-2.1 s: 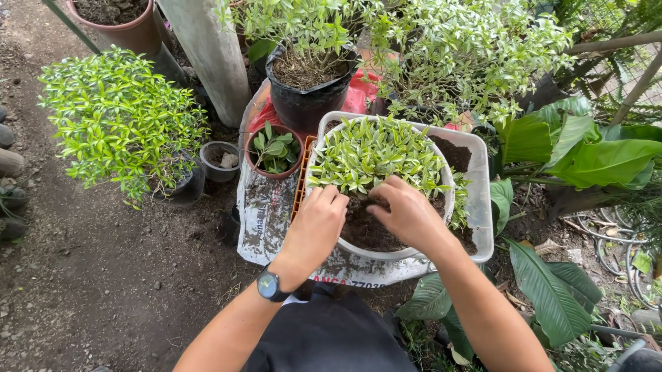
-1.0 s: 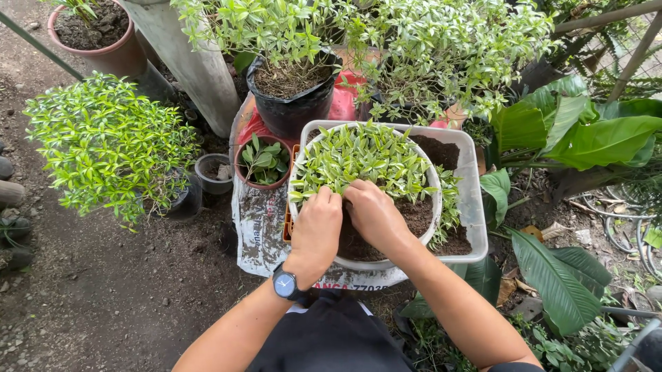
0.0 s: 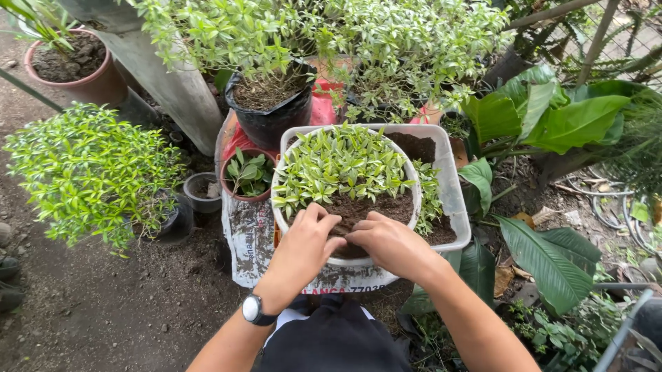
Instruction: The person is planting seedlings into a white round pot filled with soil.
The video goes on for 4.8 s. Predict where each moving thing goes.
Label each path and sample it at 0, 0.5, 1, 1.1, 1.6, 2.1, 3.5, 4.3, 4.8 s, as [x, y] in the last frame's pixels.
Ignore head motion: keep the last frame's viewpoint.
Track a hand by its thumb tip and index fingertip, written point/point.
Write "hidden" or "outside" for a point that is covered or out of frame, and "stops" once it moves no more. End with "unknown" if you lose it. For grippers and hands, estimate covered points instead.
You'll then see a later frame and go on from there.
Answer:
variegated green seedling cutting: hidden hidden [436, 192] [437, 191] [345, 215] [355, 230] [334, 192] [329, 196] [330, 196]
left hand: [340, 242]/[338, 219] [355, 231]/[350, 229] [345, 225]/[345, 220] [345, 227]/[347, 220] [335, 227]/[336, 224] [339, 242]/[342, 239] [313, 220]/[318, 199] [318, 223]/[316, 217] [318, 222]/[317, 216]
right hand: [361, 250]/[350, 243] [448, 196]/[448, 189] [450, 195]/[450, 187] [454, 198]/[452, 188] [366, 218]/[365, 208] [337, 245]/[334, 219] [338, 199]/[336, 185] [332, 205]/[329, 190] [336, 204]/[330, 187]

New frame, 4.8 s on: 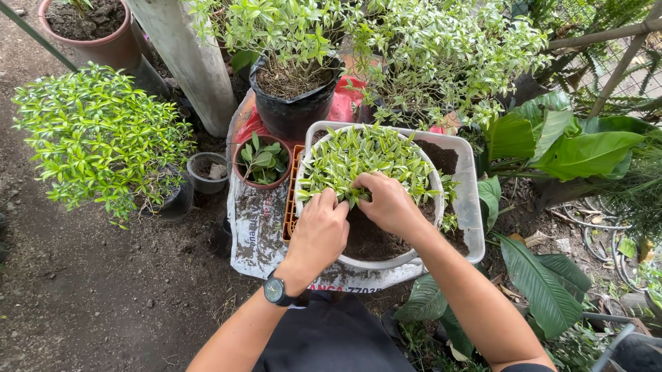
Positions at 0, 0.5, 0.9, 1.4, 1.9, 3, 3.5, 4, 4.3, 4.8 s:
small green seedling cutting: hidden hidden hidden hidden hidden hidden [458, 225] [382, 240] [370, 235] [378, 198]
left hand: [343, 219]/[342, 212] [348, 214]/[344, 207] [340, 214]/[346, 204] [348, 213]/[350, 207] [342, 223]/[340, 214] [360, 230]/[351, 225] [363, 226]/[362, 215] [370, 242]/[371, 233] [364, 238]/[364, 231] [365, 229]/[361, 204]
right hand: [361, 203]/[357, 186] [374, 217]/[375, 205] [366, 204]/[369, 203] [367, 209]/[365, 204] [366, 226]/[362, 213] [450, 224]/[451, 218] [475, 226]/[475, 218] [390, 239]/[385, 227] [375, 241]/[376, 229] [384, 209]/[388, 197]

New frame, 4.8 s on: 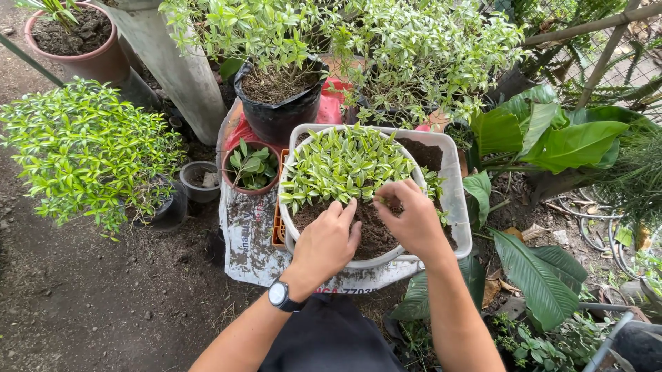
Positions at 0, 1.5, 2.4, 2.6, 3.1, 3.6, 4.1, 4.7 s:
small green seedling cutting: [370, 194] [362, 194] [350, 185] [351, 185] [356, 191] hidden hidden hidden
left hand: [359, 226]/[353, 201] [348, 222]/[341, 213] [343, 219]/[347, 212] [345, 218]/[348, 212] [348, 214]/[347, 209] [322, 223]/[315, 209] [304, 231]/[298, 207] [302, 230]/[298, 215]
right hand: [377, 204]/[380, 193] [373, 217]/[380, 204] [357, 200]/[358, 185] [357, 200]/[358, 187] [359, 207]/[365, 203] [401, 226]/[403, 209] [380, 249]/[389, 229] [348, 234]/[346, 225]

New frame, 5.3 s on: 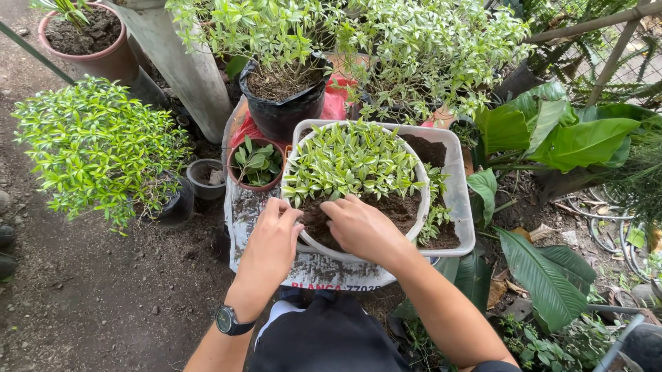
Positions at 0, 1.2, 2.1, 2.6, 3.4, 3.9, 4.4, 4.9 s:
variegated green seedling cutting: hidden hidden hidden hidden [450, 207] [365, 216] [366, 214] [372, 213]
left hand: [302, 226]/[300, 215] [347, 235]/[347, 225] [347, 228]/[360, 217] [356, 222]/[355, 219] [354, 219]/[355, 207] [359, 220]/[364, 208] [355, 219]/[355, 214] [361, 227]/[362, 221]
right hand: [331, 227]/[324, 208] [411, 211]/[401, 201] [394, 217]/[389, 208] [391, 220]/[393, 216] [464, 207]/[463, 198] [378, 217]/[380, 204] [360, 226]/[362, 221] [369, 225]/[370, 221]

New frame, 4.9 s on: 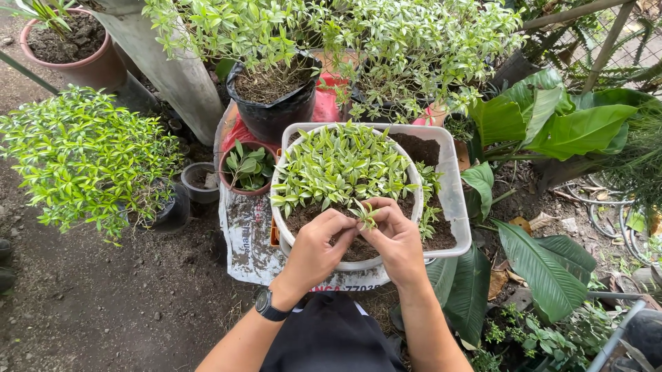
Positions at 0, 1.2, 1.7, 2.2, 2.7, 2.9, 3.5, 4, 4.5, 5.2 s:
variegated green seedling cutting: [365, 216] [364, 227] [358, 230] [361, 237] [422, 190] [409, 187] [396, 182] [388, 183] [403, 191] [405, 184]
left hand: [354, 232]/[355, 225] [351, 228]/[354, 226] [352, 234]/[351, 233] [355, 239]/[352, 236] [361, 244]/[357, 241] [362, 245]/[358, 241] [360, 246]/[356, 241] [361, 246]/[357, 242] [363, 245]/[359, 240] [384, 209]/[390, 202]
right hand: [363, 228]/[364, 224] [356, 239]/[354, 215] [361, 235]/[360, 229] [369, 242]/[370, 235] [428, 197]/[429, 188] [418, 193]/[418, 188] [408, 195]/[402, 176] [404, 199]/[397, 187] [410, 203]/[411, 179] [416, 213]/[412, 206]

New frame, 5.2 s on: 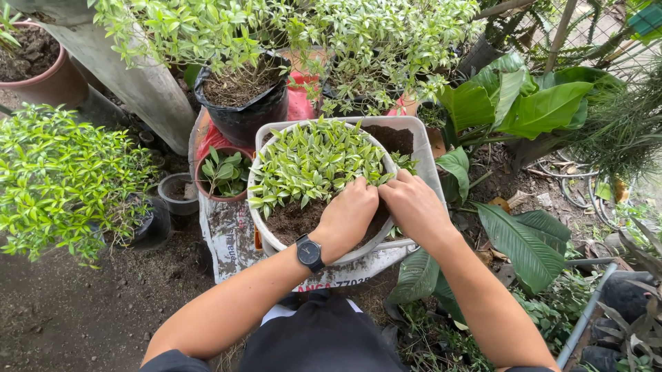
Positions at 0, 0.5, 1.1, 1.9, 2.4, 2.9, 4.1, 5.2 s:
left hand: [361, 208]/[366, 199] [366, 209]/[370, 202] [353, 221]/[362, 210] [336, 247]/[339, 238] [338, 233]/[343, 228] [337, 226]/[341, 215] [362, 240]/[367, 231] [356, 232]/[360, 223]
right hand: [392, 208]/[387, 202] [394, 205]/[388, 199] [381, 203]/[378, 194] [373, 223]/[372, 215] [365, 234]/[357, 231] [354, 240]/[348, 229] [419, 213]/[416, 209] [414, 189]/[414, 181]

